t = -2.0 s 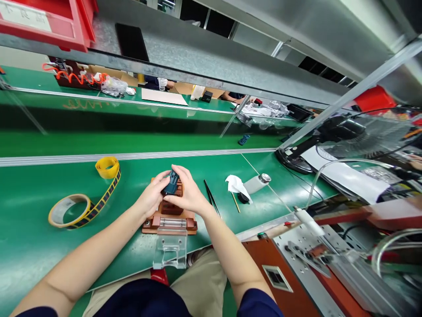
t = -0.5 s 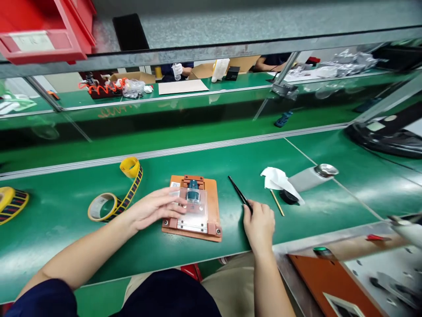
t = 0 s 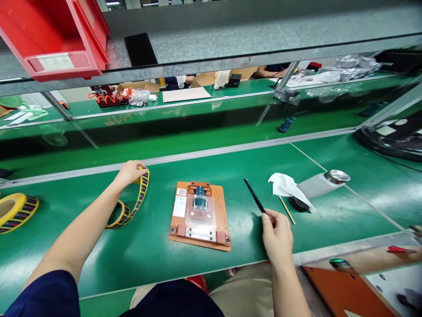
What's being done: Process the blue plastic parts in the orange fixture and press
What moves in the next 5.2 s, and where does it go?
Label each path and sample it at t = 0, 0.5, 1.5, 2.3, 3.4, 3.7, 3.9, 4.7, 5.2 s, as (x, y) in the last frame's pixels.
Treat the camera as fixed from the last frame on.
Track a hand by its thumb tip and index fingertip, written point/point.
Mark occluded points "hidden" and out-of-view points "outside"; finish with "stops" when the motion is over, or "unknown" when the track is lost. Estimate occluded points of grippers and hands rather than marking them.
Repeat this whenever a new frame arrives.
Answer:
clear hinged fixture lid: (200, 217) (200, 217) (200, 217) (200, 217) (200, 217) (200, 217) (200, 214) (201, 267) (201, 266)
black tweezers: (257, 200) (230, 185) (200, 183) (227, 181) (226, 181) (242, 177) (246, 182) (247, 210) (247, 210)
yellow label roll with loose strip: (131, 199) (129, 216) (130, 218) (126, 212) stops
left hand: (153, 169)/(147, 170) (145, 191)/(142, 182) (158, 191)/(156, 194) (190, 228)/(191, 214) (202, 240)/(206, 212) (203, 240)/(206, 204) (203, 223)/(199, 188) (192, 280)/(207, 287) (194, 287)/(209, 288)
right hand: (264, 214)/(265, 213) (217, 194)/(216, 188) (183, 189)/(188, 186) (214, 189)/(216, 188) (212, 189)/(214, 189) (228, 181)/(229, 180) (239, 189)/(237, 186) (209, 213)/(199, 206) (207, 205)/(199, 201)

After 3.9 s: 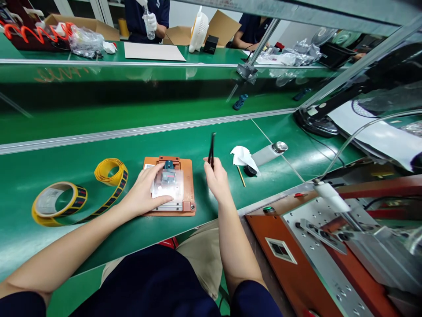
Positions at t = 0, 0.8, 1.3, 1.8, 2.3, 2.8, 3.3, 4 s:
blue plastic housing: (168, 171) (168, 171) (168, 174) (168, 174) (162, 180) (154, 186) (166, 183) (328, 269)
clear hinged fixture lid: (168, 188) (168, 234) stops
black tweezers: (212, 154) (211, 179) stops
left hand: (170, 196)/(166, 163) (159, 247)/(173, 249) (162, 252)/(175, 250) (159, 165)/(161, 155) (158, 165)/(165, 157) (160, 165)/(161, 173) (168, 166)/(171, 163) (363, 303)/(326, 261)
right hand: (205, 161)/(204, 158) (177, 187)/(167, 181) (175, 179)/(167, 176) (163, 188)/(171, 173) (171, 173)/(165, 179) (162, 183)/(153, 187) (159, 200)/(169, 173) outside/(374, 300)

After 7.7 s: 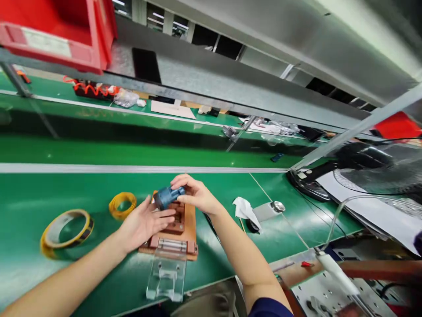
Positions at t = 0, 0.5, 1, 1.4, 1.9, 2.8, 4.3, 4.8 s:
blue plastic housing: (167, 196) (169, 215) (174, 211) stops
clear hinged fixture lid: (167, 276) (167, 276) (165, 278) (172, 238) (170, 235) stops
black tweezers: (212, 228) (212, 228) (212, 228) (212, 224) (212, 224) (169, 212) (204, 203) (205, 203)
yellow label roll with loose strip: (87, 225) (87, 225) (87, 225) (87, 225) (92, 229) (90, 244) (90, 230) (90, 230)
left hand: (155, 202)/(165, 205) (165, 208)/(167, 199) outside/(155, 299) (147, 239)/(163, 231) (145, 210)/(145, 203) (118, 228)/(112, 224) (167, 265)/(176, 246) (168, 263)/(177, 242)
right hand: (177, 195)/(173, 186) (164, 232)/(166, 196) (170, 224)/(171, 203) (207, 224)/(204, 217) (218, 235)/(217, 232) (155, 219)/(157, 212) (193, 207)/(193, 206) (193, 207)/(192, 207)

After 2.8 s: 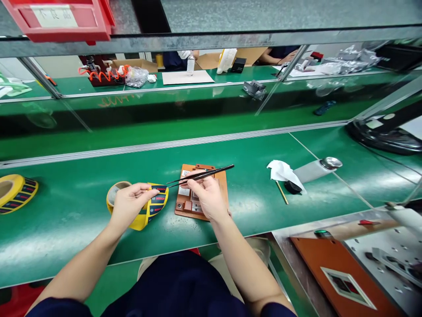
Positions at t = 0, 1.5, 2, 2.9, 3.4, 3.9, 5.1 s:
clear hinged fixture lid: (199, 199) (199, 199) (199, 199) (199, 199) (199, 199) (199, 199) (202, 236)
black tweezers: (200, 174) (235, 165) (236, 165) (237, 166) (236, 166) (235, 167) (252, 193)
yellow label roll with loose strip: (138, 205) (136, 196) stops
left hand: (157, 190)/(151, 189) (204, 219)/(211, 205) (205, 218)/(211, 202) (204, 212)/(213, 195) (205, 211)/(210, 196) (207, 215)/(211, 191) (195, 249)/(207, 242)
right hand: (188, 180)/(188, 176) (224, 169)/(223, 170) (224, 170)/(222, 171) (224, 170)/(223, 171) (223, 171)/(222, 172) (223, 171)/(223, 172) (227, 192)/(219, 181)

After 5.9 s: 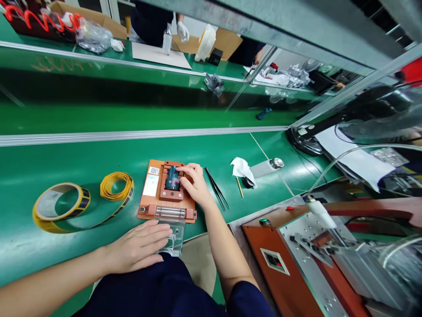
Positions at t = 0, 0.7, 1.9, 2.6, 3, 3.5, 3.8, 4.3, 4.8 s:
blue plastic housing: (173, 179) (182, 186) (159, 187) (188, 185) (192, 188) (187, 196) (194, 201) (270, 250) (256, 256)
left hand: (157, 255)/(170, 242) (179, 172)/(181, 161) (170, 168)/(168, 173) (192, 192)/(186, 163) (196, 199)/(191, 166) (191, 193)/(192, 181) (198, 199)/(197, 184) (264, 261)/(262, 233) (245, 267)/(257, 253)
right hand: (179, 180)/(176, 174) (183, 199)/(186, 185) (164, 191)/(163, 181) (183, 198)/(197, 175) (193, 201)/(201, 180) (181, 214)/(197, 190) (248, 244)/(248, 232) outside outside

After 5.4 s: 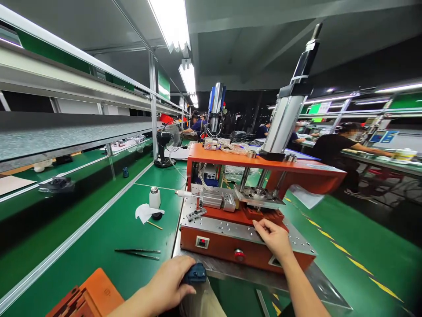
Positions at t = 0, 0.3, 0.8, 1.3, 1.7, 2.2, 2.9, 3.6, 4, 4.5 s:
blue plastic housing: (194, 274) (193, 272) (189, 272) (188, 270) (188, 270) (187, 269) (185, 268) (184, 265) (180, 262) (200, 241)
left hand: (195, 296)/(198, 271) (191, 294)/(196, 270) (186, 291)/(195, 267) (186, 286)/(192, 264) (189, 285)/(192, 265) (184, 284)/(192, 264) (183, 281)/(190, 259) (182, 278)/(188, 257) (181, 272)/(183, 253) (204, 251)/(202, 232)
right hand: (253, 221)/(259, 233) (255, 221)/(261, 234) (254, 224)/(260, 236) (254, 226)/(261, 238) (254, 226)/(262, 238) (254, 226)/(262, 238) (255, 227)/(263, 239) (255, 226)/(263, 239) (255, 226)/(262, 239) (267, 212)/(263, 203)

